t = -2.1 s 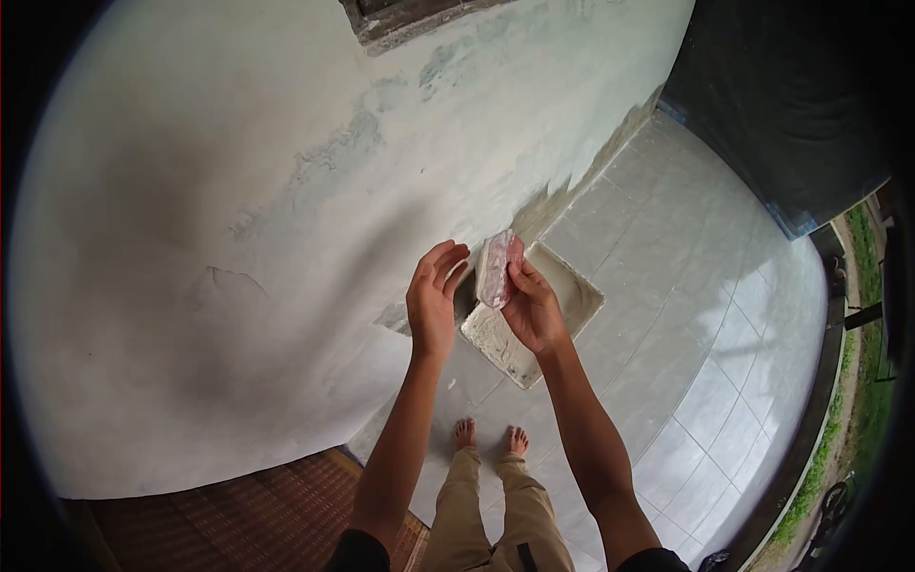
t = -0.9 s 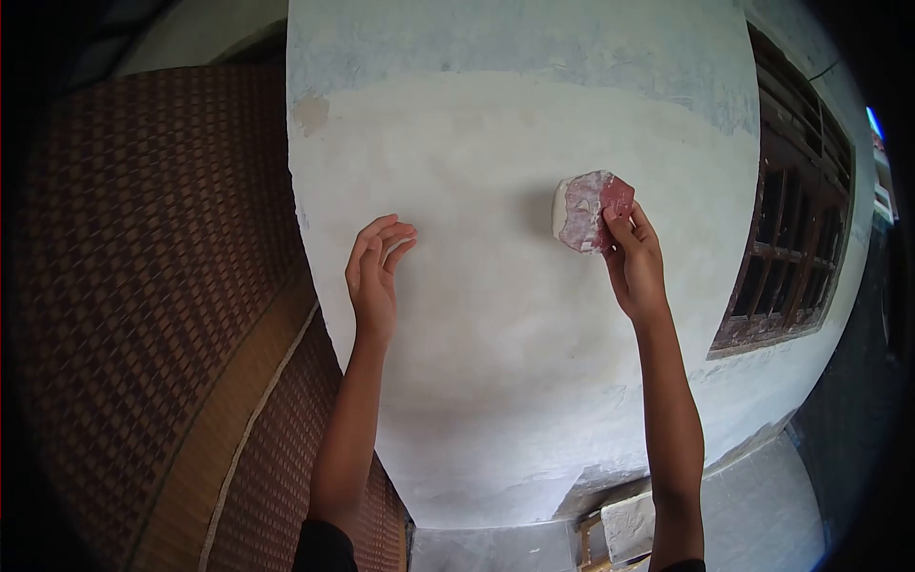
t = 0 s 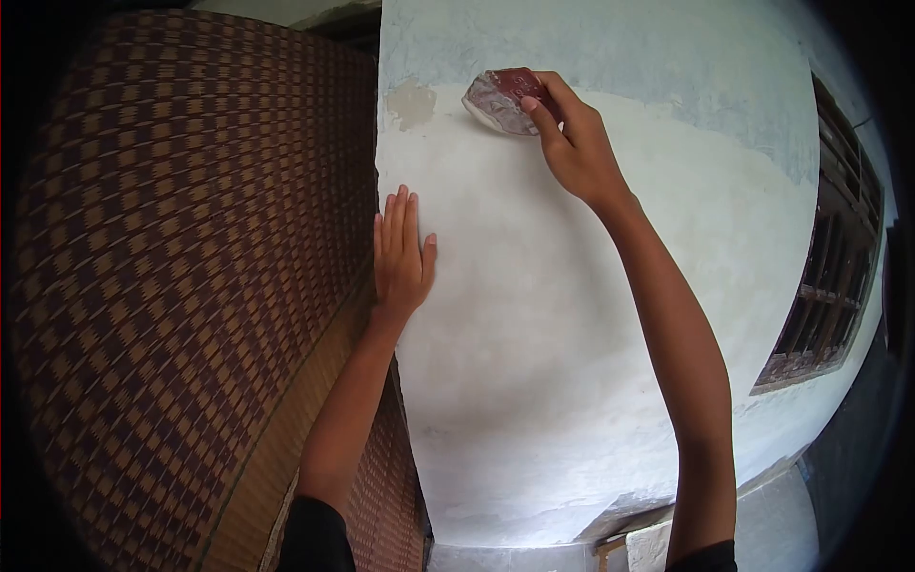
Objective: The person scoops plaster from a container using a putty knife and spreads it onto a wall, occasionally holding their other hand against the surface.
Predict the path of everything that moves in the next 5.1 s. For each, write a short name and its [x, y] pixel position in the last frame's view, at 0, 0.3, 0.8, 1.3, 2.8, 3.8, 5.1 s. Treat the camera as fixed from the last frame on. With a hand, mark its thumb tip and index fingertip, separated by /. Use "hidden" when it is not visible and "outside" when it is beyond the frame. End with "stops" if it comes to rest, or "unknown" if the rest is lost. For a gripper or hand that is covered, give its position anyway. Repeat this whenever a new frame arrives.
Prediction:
red plastic putty knife: [512, 100] [455, 100] [448, 112] [448, 130] [491, 96] [475, 86] [470, 75]
right hand: [531, 100]/[522, 83] [487, 118]/[463, 98] [470, 135]/[440, 116] [464, 155]/[442, 136] [497, 89]/[515, 88] [488, 71]/[504, 66] [481, 61]/[500, 58]

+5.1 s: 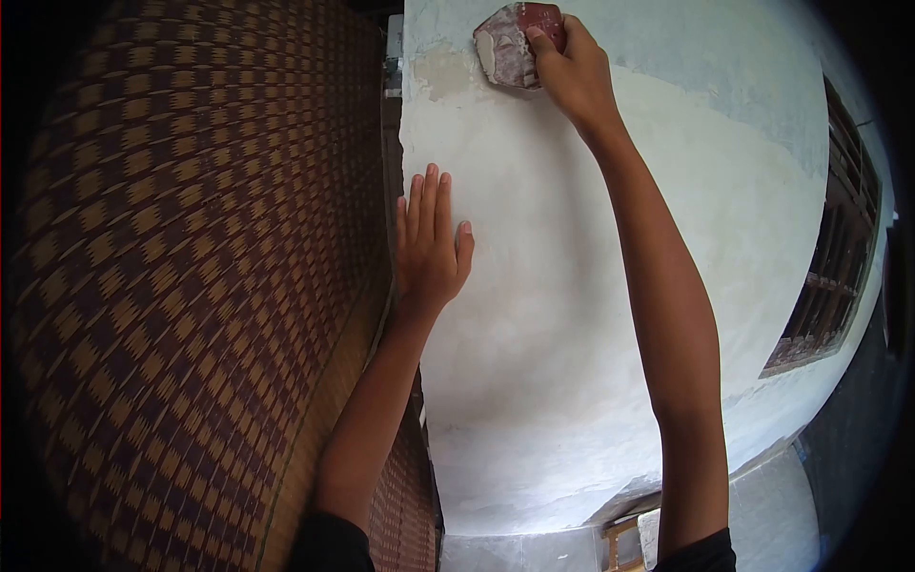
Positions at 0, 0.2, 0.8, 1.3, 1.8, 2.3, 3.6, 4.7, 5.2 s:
red plastic putty knife: [518, 44] [531, 54] [520, 71] [499, 57] [512, 54] [533, 63] [537, 62] [553, 61] [552, 51]
right hand: [535, 30]/[548, 29] [540, 41]/[554, 39] [532, 64]/[546, 62] [521, 46]/[536, 45] [513, 44]/[530, 40] [546, 49]/[560, 48] [554, 51]/[565, 53] [570, 51]/[582, 50] [574, 43]/[585, 46]

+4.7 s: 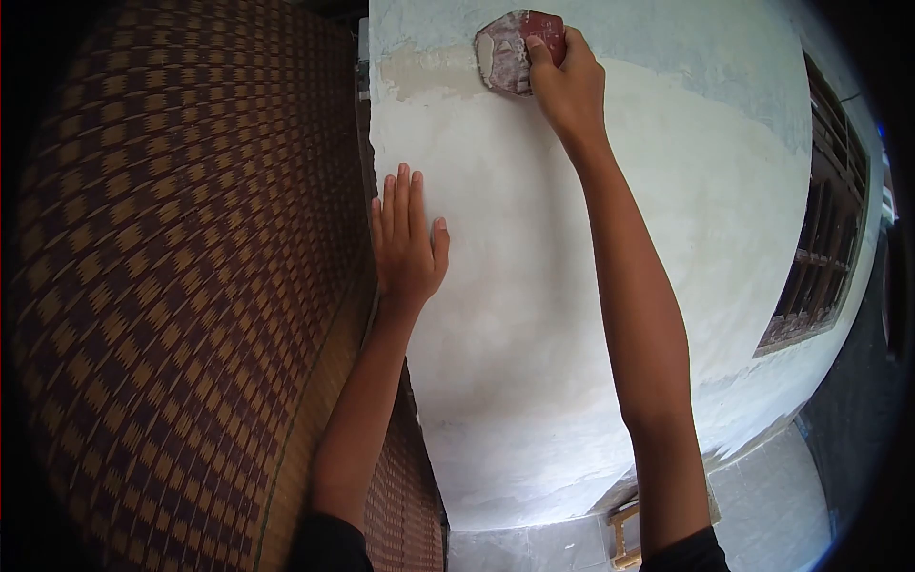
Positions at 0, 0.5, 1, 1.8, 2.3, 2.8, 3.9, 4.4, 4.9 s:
red plastic putty knife: [518, 51] [515, 42] [493, 53] [489, 52] [491, 43] [442, 49] [449, 56] [523, 55] [503, 46]
right hand: [533, 41]/[547, 39] [536, 32]/[550, 35] [510, 40]/[526, 39] [501, 40]/[515, 38] [496, 35]/[511, 34] [457, 39]/[476, 32] [459, 45]/[477, 38] [531, 46]/[544, 48] [519, 38]/[532, 37]

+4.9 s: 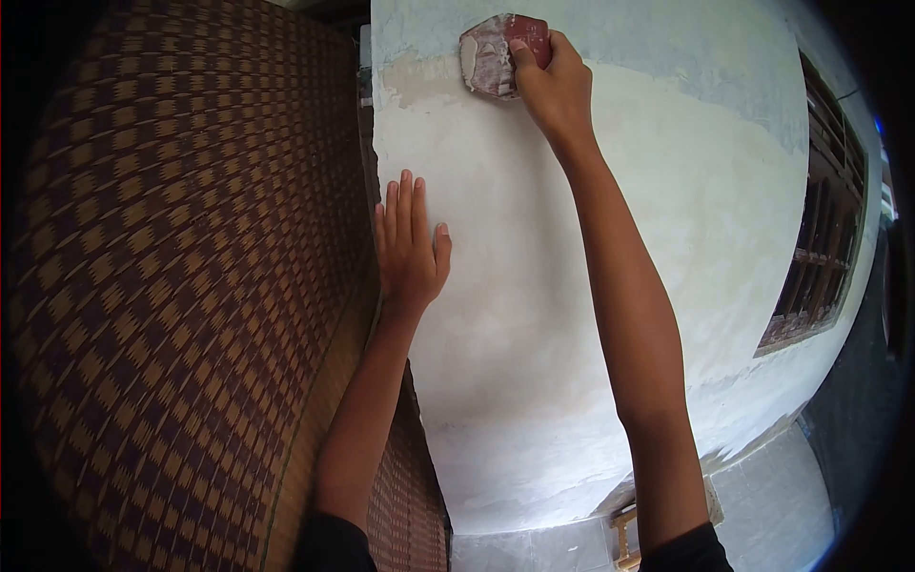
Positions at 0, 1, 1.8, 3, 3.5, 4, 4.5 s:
red plastic putty knife: [503, 54] [519, 64] [591, 89] [755, 468] [705, 525] [696, 512] [692, 514]
right hand: [518, 46]/[531, 45] [534, 58]/[547, 53] [604, 80]/[612, 82] [763, 465]/[761, 463] [710, 522]/[713, 522] [698, 515]/[700, 511] [695, 517]/[694, 513]

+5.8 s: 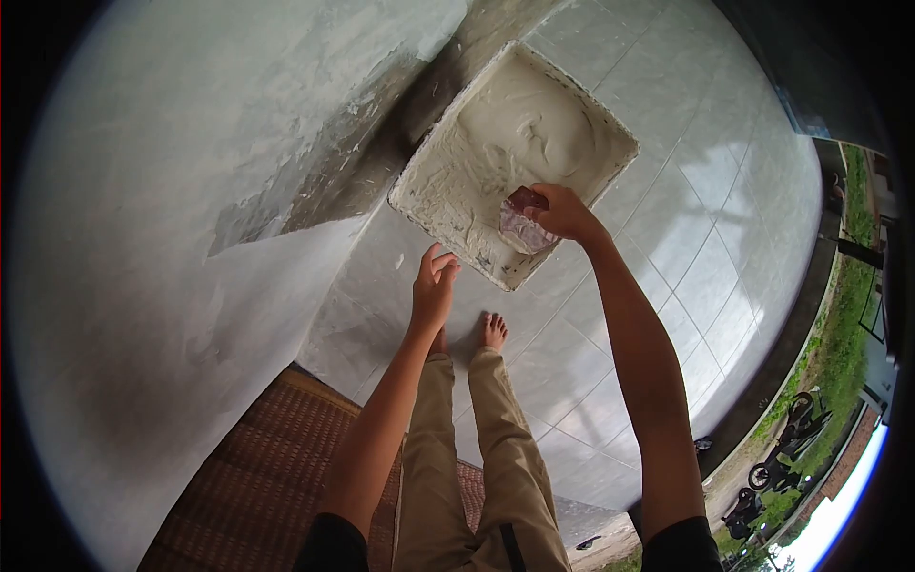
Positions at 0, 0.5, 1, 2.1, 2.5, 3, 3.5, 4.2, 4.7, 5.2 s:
red plastic putty knife: [528, 219] [498, 238] [500, 238] [412, 158] hidden hidden hidden hidden hidden hidden
right hand: [529, 210]/[528, 197] [501, 231]/[504, 216] [502, 233]/[503, 216] [566, 115]/outside unknown

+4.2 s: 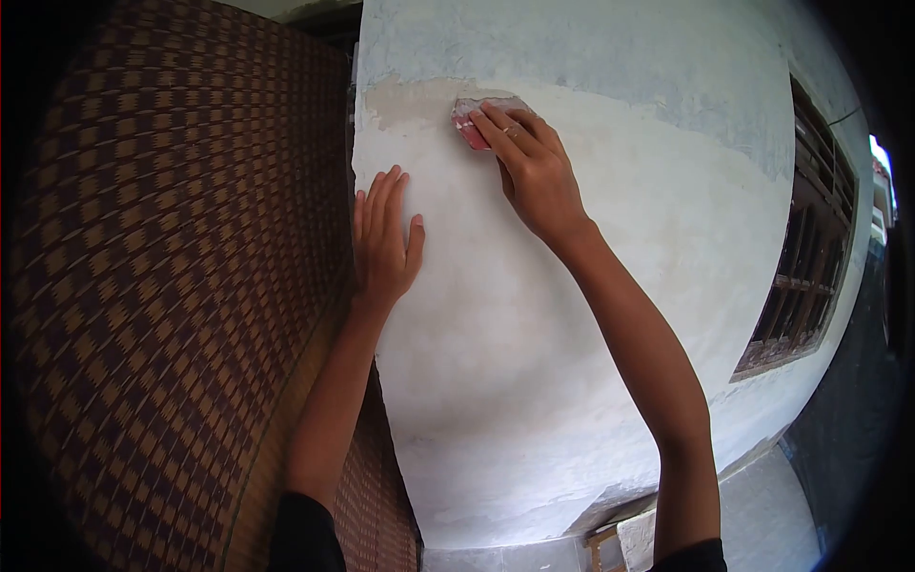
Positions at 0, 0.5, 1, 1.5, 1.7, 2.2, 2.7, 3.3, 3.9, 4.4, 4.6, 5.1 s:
red plastic putty knife: [489, 122] [483, 125] [484, 132] [504, 129] [527, 89] [520, 96] [502, 87] [505, 63] [507, 67] [525, 73] [531, 82] [491, 86]
right hand: [506, 147]/[482, 117] [490, 151]/[469, 121] [498, 155]/[482, 135] [528, 144]/[521, 119] [550, 87]/[543, 72] [523, 87]/[543, 74] [500, 74]/[522, 69] [491, 40]/[485, 17] [498, 46]/[501, 32] [532, 55]/[541, 52] [535, 67]/[546, 69] [511, 70]/[522, 70]

